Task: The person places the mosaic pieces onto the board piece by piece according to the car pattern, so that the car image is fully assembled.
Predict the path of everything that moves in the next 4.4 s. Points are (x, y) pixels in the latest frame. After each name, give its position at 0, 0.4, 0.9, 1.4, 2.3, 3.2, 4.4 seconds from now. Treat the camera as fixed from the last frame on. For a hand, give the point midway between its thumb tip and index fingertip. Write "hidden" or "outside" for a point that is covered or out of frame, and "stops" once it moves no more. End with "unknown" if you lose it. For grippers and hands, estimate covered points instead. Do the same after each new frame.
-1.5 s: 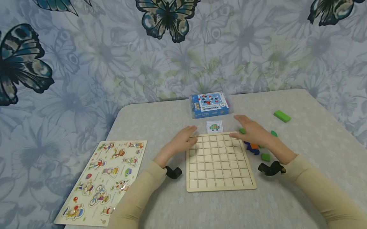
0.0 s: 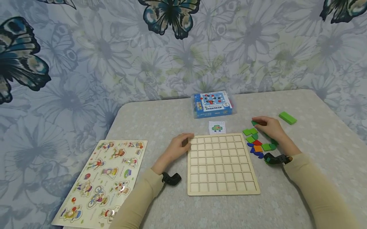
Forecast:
dark green quarter-circle tile: (254, 123) (254, 123) (249, 116) (234, 131) (225, 147) (225, 152) (225, 153)
right hand: (249, 122) (248, 122) (244, 116) (228, 130) (219, 147) (217, 152) (247, 123)

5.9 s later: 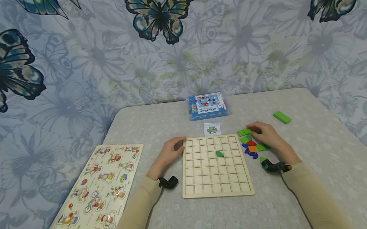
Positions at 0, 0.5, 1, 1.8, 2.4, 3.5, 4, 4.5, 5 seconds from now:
light green square tile: (247, 131) (240, 126) (219, 138) (212, 153) stops
right hand: (244, 129) (237, 126) (217, 138) (208, 153) (208, 154) (220, 136) (256, 122) (257, 130) (255, 132)

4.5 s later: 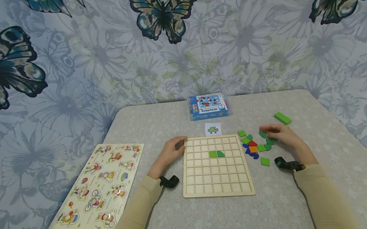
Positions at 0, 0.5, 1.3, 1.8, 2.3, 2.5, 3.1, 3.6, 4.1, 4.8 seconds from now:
dark green quarter-circle tile: (263, 134) (262, 134) (259, 133) (256, 124) (235, 123) (223, 126) (202, 146) (204, 155) stops
right hand: (258, 131) (256, 133) (255, 131) (254, 123) (234, 123) (221, 126) (200, 145) (200, 154) (200, 156) (201, 151)

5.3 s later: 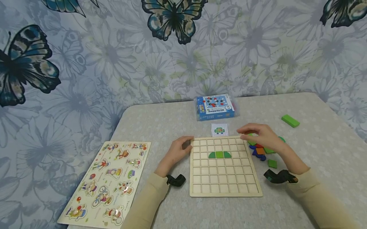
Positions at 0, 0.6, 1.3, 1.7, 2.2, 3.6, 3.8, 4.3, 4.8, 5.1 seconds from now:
dark green quarter-circle tile: (282, 139) (282, 139) (280, 138) (281, 136) (279, 135) (204, 155) (204, 159) (205, 163) stops
right hand: (235, 134) (274, 132) (274, 136) (276, 136) (276, 134) (200, 155) (200, 158) (200, 162) stops

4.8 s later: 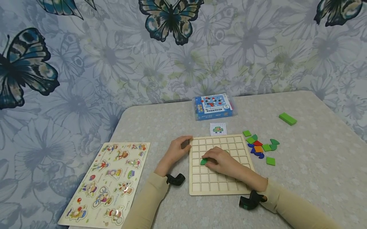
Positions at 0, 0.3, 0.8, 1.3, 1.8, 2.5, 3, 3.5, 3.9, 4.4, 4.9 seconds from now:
light green square tile: (267, 148) (267, 148) (267, 148) (267, 148) (267, 148) (266, 148) (264, 140) (227, 144) (212, 154) (212, 160) (212, 161)
right hand: (199, 161) (199, 161) (198, 160) (219, 144) (259, 141) (262, 147) (259, 141) (224, 144) (208, 154) (207, 160) (207, 161)

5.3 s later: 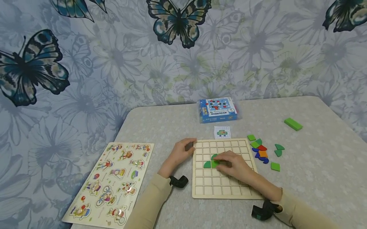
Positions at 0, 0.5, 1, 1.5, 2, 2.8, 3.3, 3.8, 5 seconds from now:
orange square tile: (263, 154) (263, 154) (263, 154) (263, 153) (263, 153) (261, 146) (241, 148) (225, 157) (223, 164)
right hand: (210, 162) (242, 142) (259, 148) (259, 151) (258, 152) (258, 146) (237, 147) (221, 158) (218, 164)

